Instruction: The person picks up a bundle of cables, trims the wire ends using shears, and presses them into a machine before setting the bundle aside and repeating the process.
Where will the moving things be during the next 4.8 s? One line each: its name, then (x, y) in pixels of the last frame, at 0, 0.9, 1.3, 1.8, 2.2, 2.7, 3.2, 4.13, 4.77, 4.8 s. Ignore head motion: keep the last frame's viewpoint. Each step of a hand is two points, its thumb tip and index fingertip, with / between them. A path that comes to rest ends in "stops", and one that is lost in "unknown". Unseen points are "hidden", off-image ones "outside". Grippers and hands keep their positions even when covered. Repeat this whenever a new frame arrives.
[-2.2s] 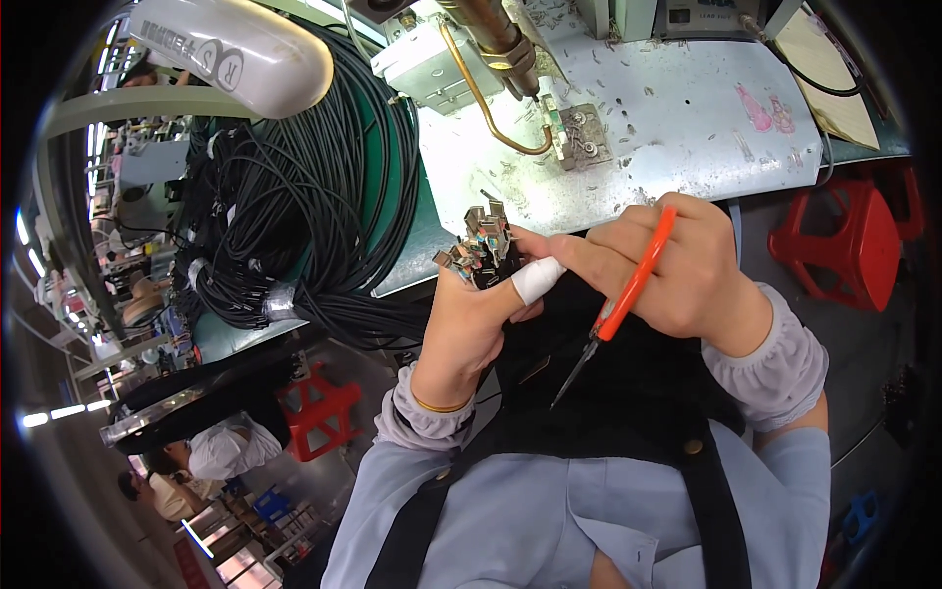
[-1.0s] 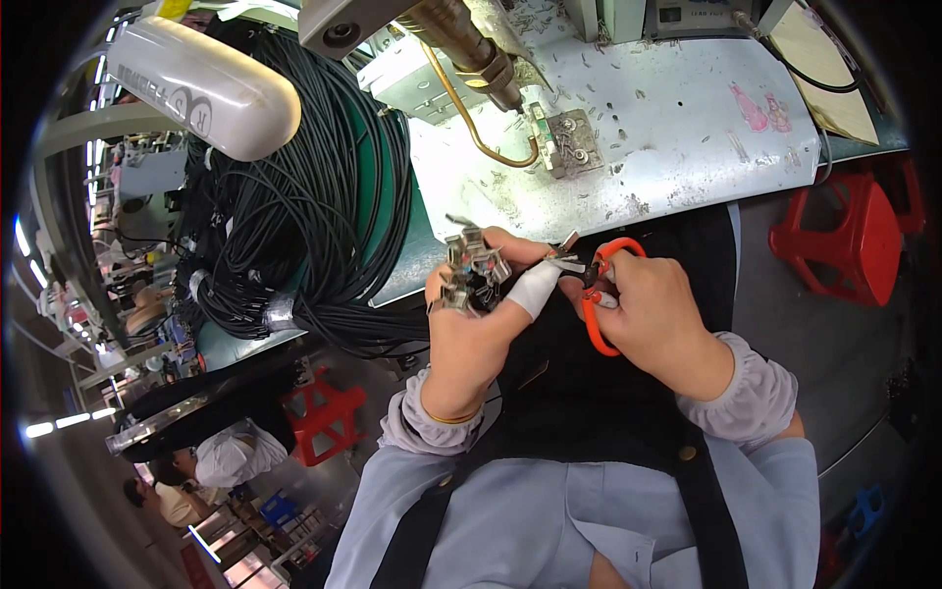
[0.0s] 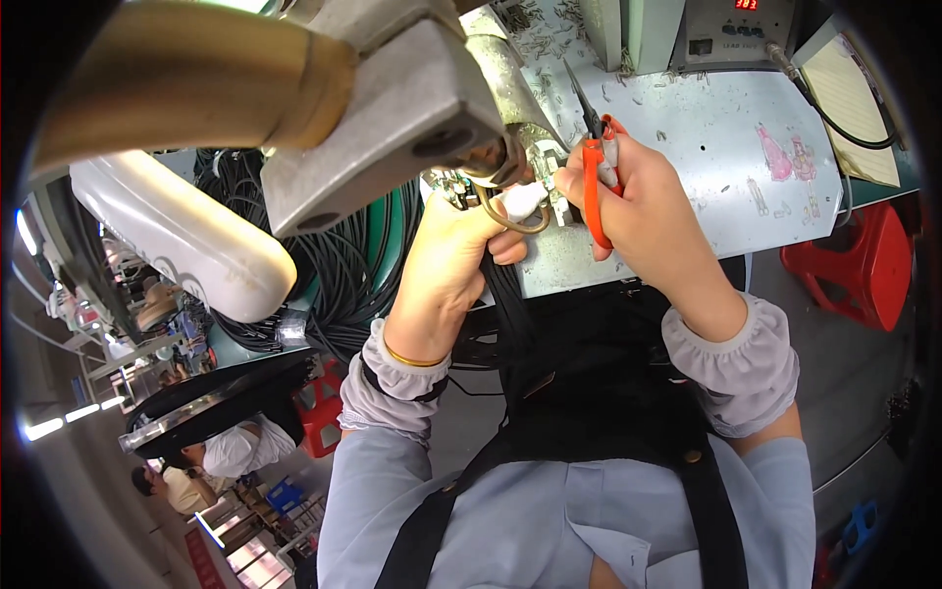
orange-handled shears: (598, 147) (602, 150) (619, 175) (573, 356) (602, 310) (629, 280) (613, 272) (637, 316) (597, 318) (598, 319)
bundle of black cables with metal connectors: (464, 188) (500, 280) (461, 204) (476, 276) (499, 284) (524, 328) (519, 329) (501, 320) (484, 315) (483, 309)
left hand: (529, 189)/(522, 187) (520, 192)/(522, 194) (512, 207)/(526, 207) (501, 278)/(535, 277) (547, 290)/(570, 291) (574, 323)/(574, 303) (555, 316)/(550, 307) (559, 322)/(548, 301) (549, 320)/(544, 304) (545, 314)/(541, 298)
right hand: (562, 173)/(573, 180) (572, 169)/(572, 170) (573, 198)/(584, 205) (551, 333)/(545, 319) (575, 311)/(586, 307) (588, 291)/(611, 333) (573, 299)/(591, 343) (591, 314)/(595, 316) (577, 337)/(611, 331) (580, 333)/(612, 330)

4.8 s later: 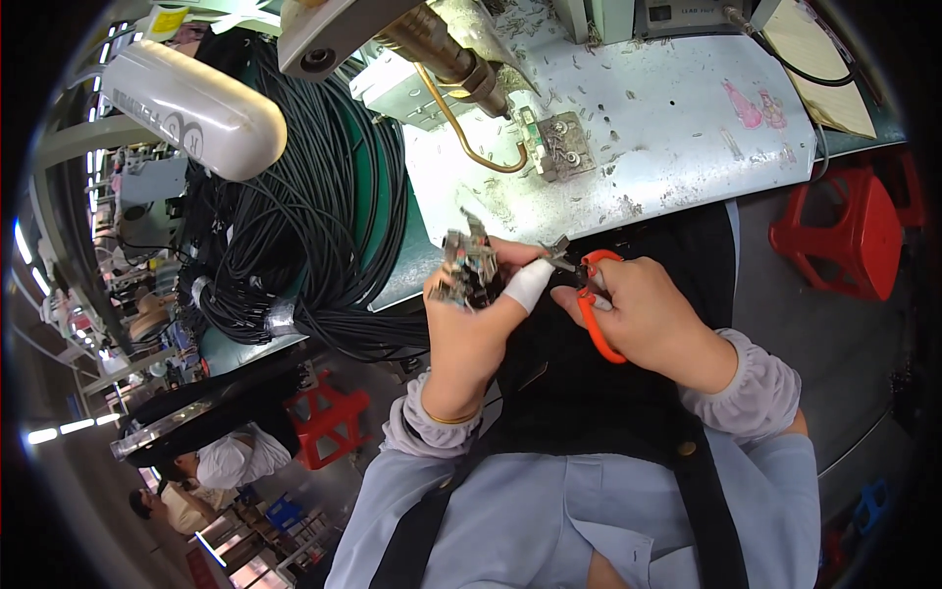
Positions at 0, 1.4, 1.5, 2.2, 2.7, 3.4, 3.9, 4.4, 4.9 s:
orange-handled shears: (587, 281) (585, 129) (607, 154) (630, 196) (605, 224) (606, 328) (639, 283) (590, 288) (627, 233)
bundle of black cables with metal connectors: (469, 268) (446, 167) (443, 199) (516, 291) (509, 304) (483, 264) (486, 281) (471, 285) (455, 191)
left hand: (532, 269)/(527, 254) (500, 169)/(510, 160) (493, 192)/(504, 174) (560, 289)/(567, 268) (544, 278)/(533, 264) (544, 287)/(534, 267) (547, 289)/(538, 268) (538, 293)/(525, 266) (511, 192)/(514, 184)
right hand: (570, 297)/(603, 292) (551, 147)/(559, 153) (560, 171)/(567, 177) (571, 230)/(586, 242) (559, 254)/(576, 283) (592, 277)/(558, 261) (578, 286)/(578, 266) (572, 310)/(604, 293) (580, 233)/(600, 246)

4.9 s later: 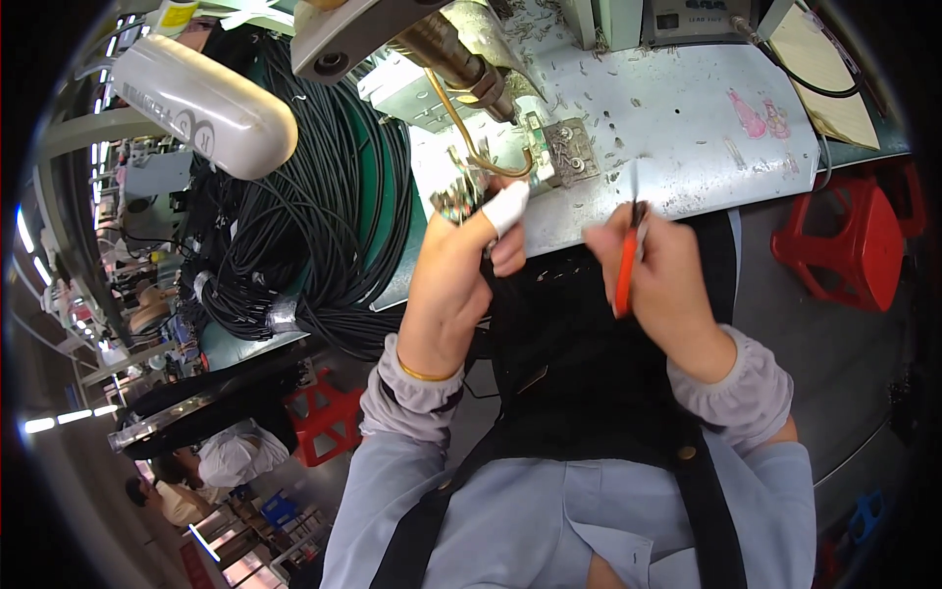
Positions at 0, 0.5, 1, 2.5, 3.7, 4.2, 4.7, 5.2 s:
orange-handled shears: (631, 239) (581, 114) (582, 115) (571, 312) (609, 251) (597, 312) (628, 292) (596, 358)
bundle of black cables with metal connectors: (462, 191) (457, 157) (458, 155) (487, 257) (503, 292) (472, 277) (491, 287) (498, 307)
left hand: (518, 195)/(521, 187) (510, 156)/(510, 153) (515, 155)/(510, 153) (521, 253)/(531, 243) (555, 296)/(539, 266) (525, 286)/(519, 274) (543, 301)/(541, 281) (546, 303)/(533, 283)
right hand: (585, 237)/(604, 250) (552, 137)/(555, 143) (553, 136)/(557, 145) (546, 314)/(550, 285) (569, 260)/(583, 278) (558, 281)/(547, 267) (579, 288)/(552, 250) (596, 299)/(575, 283)

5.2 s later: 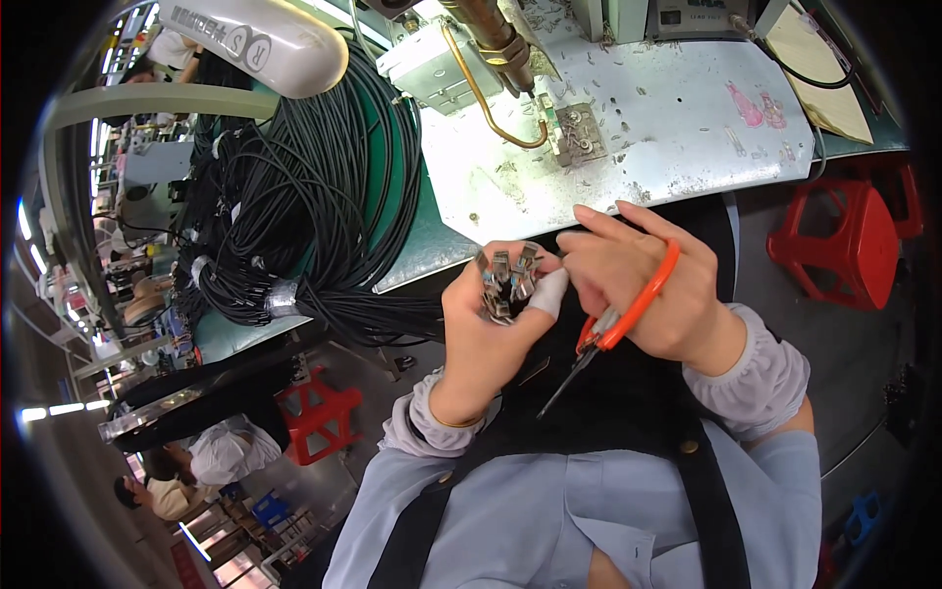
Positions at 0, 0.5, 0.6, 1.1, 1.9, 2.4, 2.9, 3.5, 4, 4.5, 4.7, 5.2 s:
orange-handled shears: (606, 331) (601, 327) (601, 323) (629, 284) (587, 280) (595, 99) (582, 103) (613, 129) (629, 233) (614, 217) (610, 264) (599, 315)
bundle of black cables with metal connectors: (506, 283) (492, 273) (491, 273) (490, 265) (481, 259) (475, 139) (501, 215) (472, 168) (502, 246) (504, 276) (484, 249) (491, 255)
left hand: (553, 280)/(541, 260) (543, 284)/(531, 262) (545, 286)/(534, 264) (544, 277)/(533, 255) (535, 266)/(520, 240) (519, 135)/(524, 129) (522, 136)/(519, 130) (518, 172)/(528, 158) (551, 256)/(554, 239) (549, 265)/(536, 246) (541, 275)/(531, 255) (544, 281)/(533, 255)
right hand: (604, 274)/(585, 255) (587, 270)/(578, 255) (586, 268)/(577, 252) (578, 262)/(574, 254) (567, 292)/(597, 296) (569, 115)/(576, 127) (568, 125)/(561, 129) (573, 140)/(579, 151) (577, 227)/(582, 220) (570, 246)/(583, 264) (564, 258)/(572, 265) (597, 267)/(573, 246)

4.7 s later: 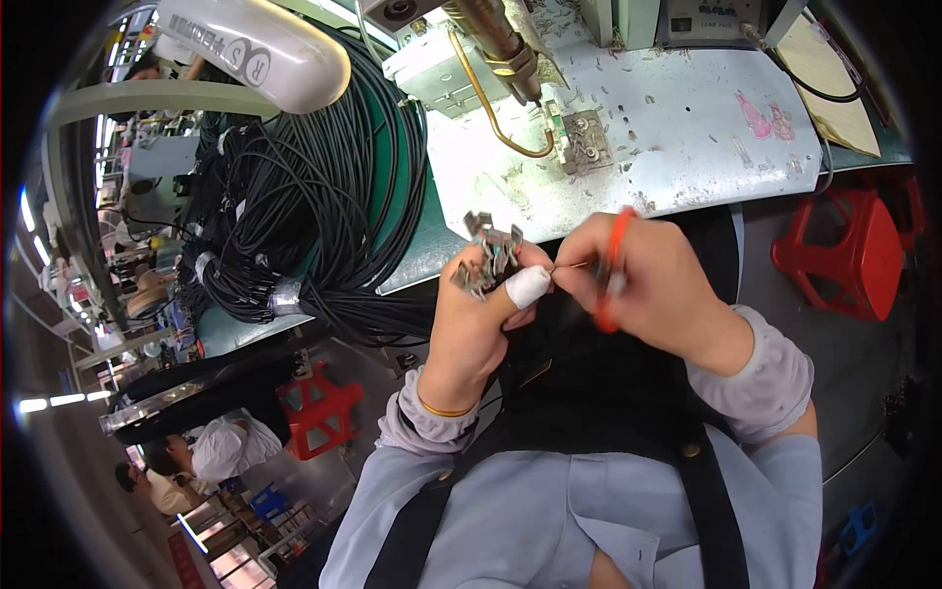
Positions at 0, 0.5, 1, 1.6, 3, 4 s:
orange-handled shears: (612, 272) (599, 324) (643, 284) (622, 270) (619, 135) (602, 109)
bundle of black cables with metal connectors: (487, 255) (494, 261) (489, 265) (483, 215) (481, 164) (478, 148)
left hand: (543, 282)/(534, 261) (546, 287)/(536, 261) (543, 279)/(536, 263) (531, 234)/(532, 223) (526, 172)/(529, 164) (534, 142)/(529, 136)
right hand: (566, 265)/(574, 272) (599, 275)/(575, 254) (583, 279)/(592, 269) (585, 269)/(606, 275) (575, 148)/(583, 157) (578, 123)/(584, 130)

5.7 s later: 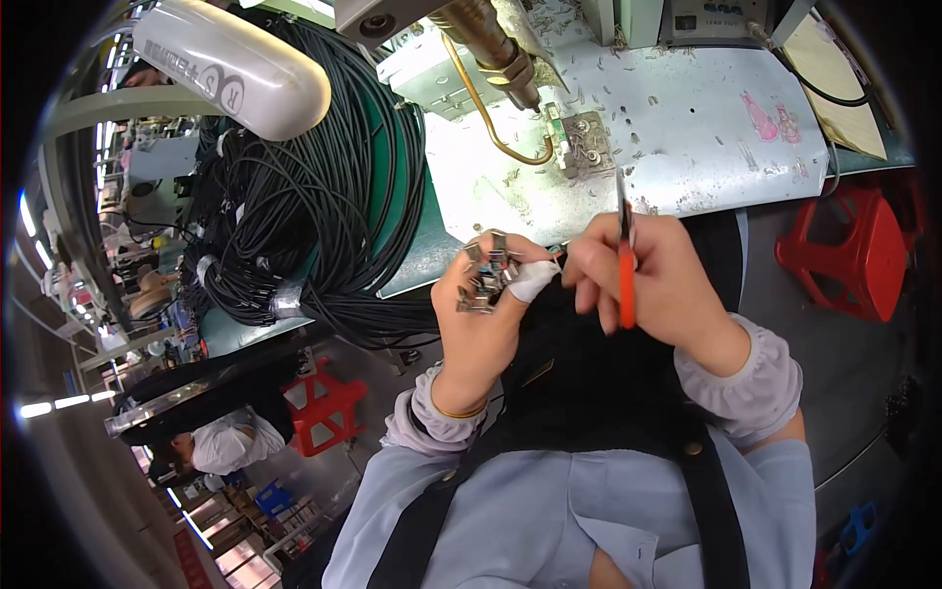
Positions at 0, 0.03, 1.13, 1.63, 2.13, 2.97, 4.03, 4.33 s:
orange-handled shears: (626, 253) (626, 240) (603, 310) (613, 317) (651, 287) (653, 280) (644, 224) (596, 105)
bundle of black cables with metal connectors: (487, 274) (493, 275) (497, 256) (506, 291) (517, 302) (496, 283) (475, 177) (473, 148)
left hand: (539, 272)/(529, 255) (540, 272)/(528, 256) (541, 280)/(534, 267) (556, 285)/(545, 264) (554, 288)/(547, 261) (555, 292)/(553, 266) (528, 182)/(527, 171) (530, 142)/(525, 137)
right hand: (573, 249)/(581, 282) (570, 253)/(578, 297) (567, 272)/(568, 259) (588, 272)/(575, 261) (593, 277)/(590, 264) (583, 282)/(585, 265) (600, 223)/(613, 242) (569, 130)/(576, 137)

